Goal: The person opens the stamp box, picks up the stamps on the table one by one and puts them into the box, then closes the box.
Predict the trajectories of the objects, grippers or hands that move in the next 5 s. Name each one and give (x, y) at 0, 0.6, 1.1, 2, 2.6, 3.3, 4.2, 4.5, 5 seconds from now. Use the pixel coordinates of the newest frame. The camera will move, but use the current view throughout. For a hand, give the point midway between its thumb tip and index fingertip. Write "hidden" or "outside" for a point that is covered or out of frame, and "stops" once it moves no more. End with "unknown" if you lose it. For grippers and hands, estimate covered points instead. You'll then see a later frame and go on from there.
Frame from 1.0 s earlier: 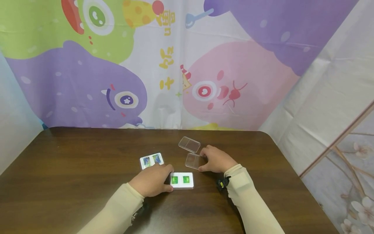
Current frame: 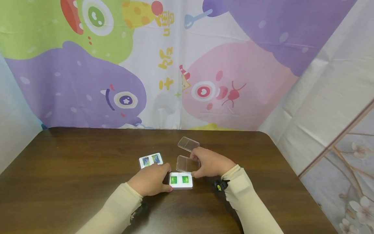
stamp box with green stamps: (181, 180) (180, 180) (180, 180) (183, 178) (206, 165) (213, 161) stops
stamp box with blue stamps: (151, 161) (151, 161) (151, 161) (151, 161) (151, 161) (151, 161) (151, 161) (151, 162) (157, 166)
clear plastic lid: (188, 164) (180, 177) (180, 179) (183, 178) (206, 165) (213, 161) stops
left hand: (170, 179) (170, 179) (171, 178) (172, 175) (172, 174) (169, 176) (143, 164) (144, 164) (149, 168)
right hand: (190, 165) (184, 177) (183, 177) (187, 177) (208, 165) (213, 162) (209, 149) (207, 150) (203, 150)

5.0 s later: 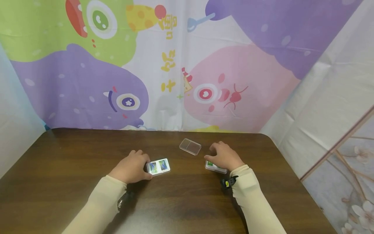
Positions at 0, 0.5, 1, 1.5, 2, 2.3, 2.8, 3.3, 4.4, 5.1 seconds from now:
stamp box with blue stamps: (158, 167) (170, 179) (174, 181) (175, 181) (180, 184) (180, 183) (179, 181) (179, 181) stops
clear plastic lid: (190, 147) (190, 147) (191, 148) (188, 160) (189, 162) (190, 162) (189, 164) (186, 164) (178, 179) (176, 180)
left hand: (150, 169) (161, 179) (165, 181) (165, 181) (170, 182) (170, 182) (169, 181) stops
right hand: (205, 152) (191, 159) (192, 159) (192, 167) (192, 160) (192, 162) (191, 163) (188, 165) (182, 178) (180, 178)

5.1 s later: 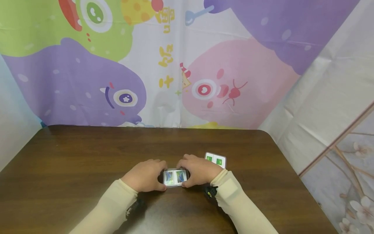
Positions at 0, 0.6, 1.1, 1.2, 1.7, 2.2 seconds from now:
right hand: (179, 175) (177, 175) (177, 175) (177, 175) (177, 174) (196, 156)

